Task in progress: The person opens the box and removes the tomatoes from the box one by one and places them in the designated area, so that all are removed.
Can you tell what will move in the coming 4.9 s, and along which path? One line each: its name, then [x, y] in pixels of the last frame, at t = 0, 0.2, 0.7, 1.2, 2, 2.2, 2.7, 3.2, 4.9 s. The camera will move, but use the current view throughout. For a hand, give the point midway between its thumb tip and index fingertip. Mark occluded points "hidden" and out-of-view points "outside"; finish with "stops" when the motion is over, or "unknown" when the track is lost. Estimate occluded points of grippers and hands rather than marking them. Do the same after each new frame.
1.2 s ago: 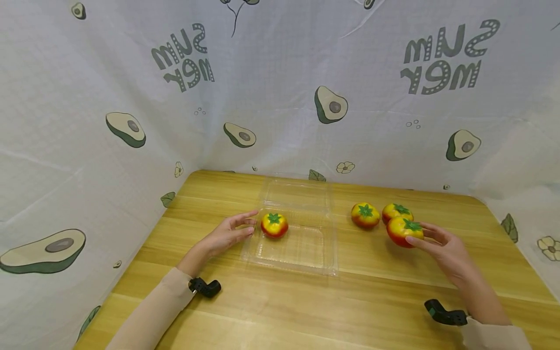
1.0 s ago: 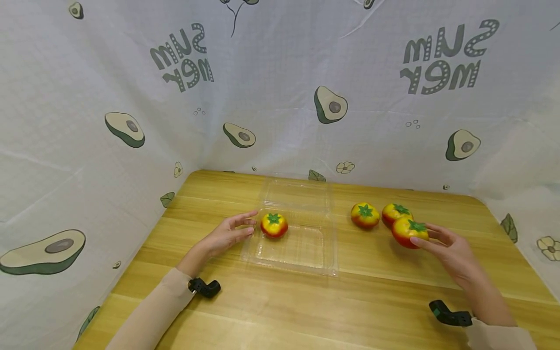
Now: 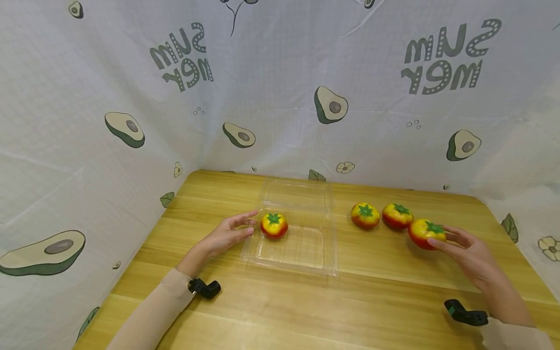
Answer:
red and yellow tomato: [427, 233] [430, 234] [434, 232] [436, 228] [435, 221] stops
right hand: [449, 231] [453, 232] [458, 230] [460, 227] [456, 221] [454, 218] [450, 215] [448, 214] unknown

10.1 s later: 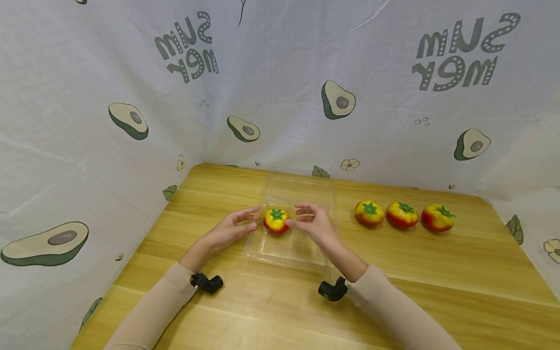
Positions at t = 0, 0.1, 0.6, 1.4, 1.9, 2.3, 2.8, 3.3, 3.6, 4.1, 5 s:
red and yellow tomato: [277, 221] [277, 221] [277, 221] [277, 221] [277, 221] [277, 221] [277, 223] [277, 222] [277, 221] [280, 221] [293, 225]
right hand: [301, 215] [300, 216] [295, 216] [291, 217] [289, 219] [291, 220] [289, 220] [289, 221] [290, 220] [294, 220] [308, 222]

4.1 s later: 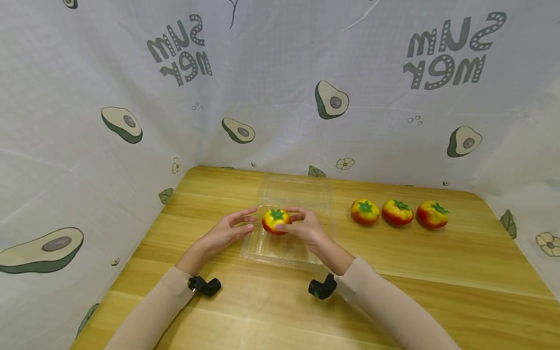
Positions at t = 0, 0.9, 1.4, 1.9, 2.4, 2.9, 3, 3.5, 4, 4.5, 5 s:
red and yellow tomato: [277, 222] [289, 225] [303, 224] [314, 223] [324, 223] [335, 221] [338, 222] [351, 224] [368, 225] [386, 224] [403, 225]
right hand: [290, 220] [304, 222] [318, 222] [330, 221] [341, 221] [353, 219] [356, 219] [368, 220] [384, 222] [407, 222] [426, 225]

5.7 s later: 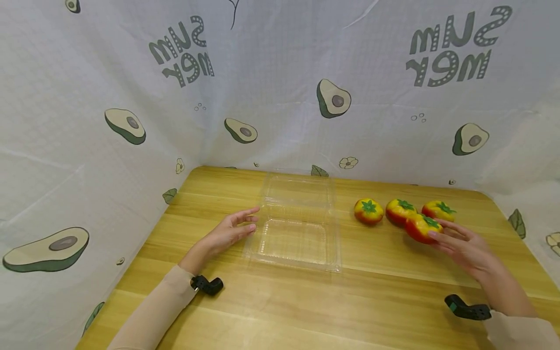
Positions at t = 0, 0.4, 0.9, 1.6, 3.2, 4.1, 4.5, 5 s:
red and yellow tomato: [423, 228] [433, 232] [444, 235] [461, 237] [478, 226] [479, 222] [476, 220] [473, 218]
right hand: [447, 229] [456, 233] [474, 236] [491, 238] [504, 221] [502, 218] [498, 216] [495, 213]

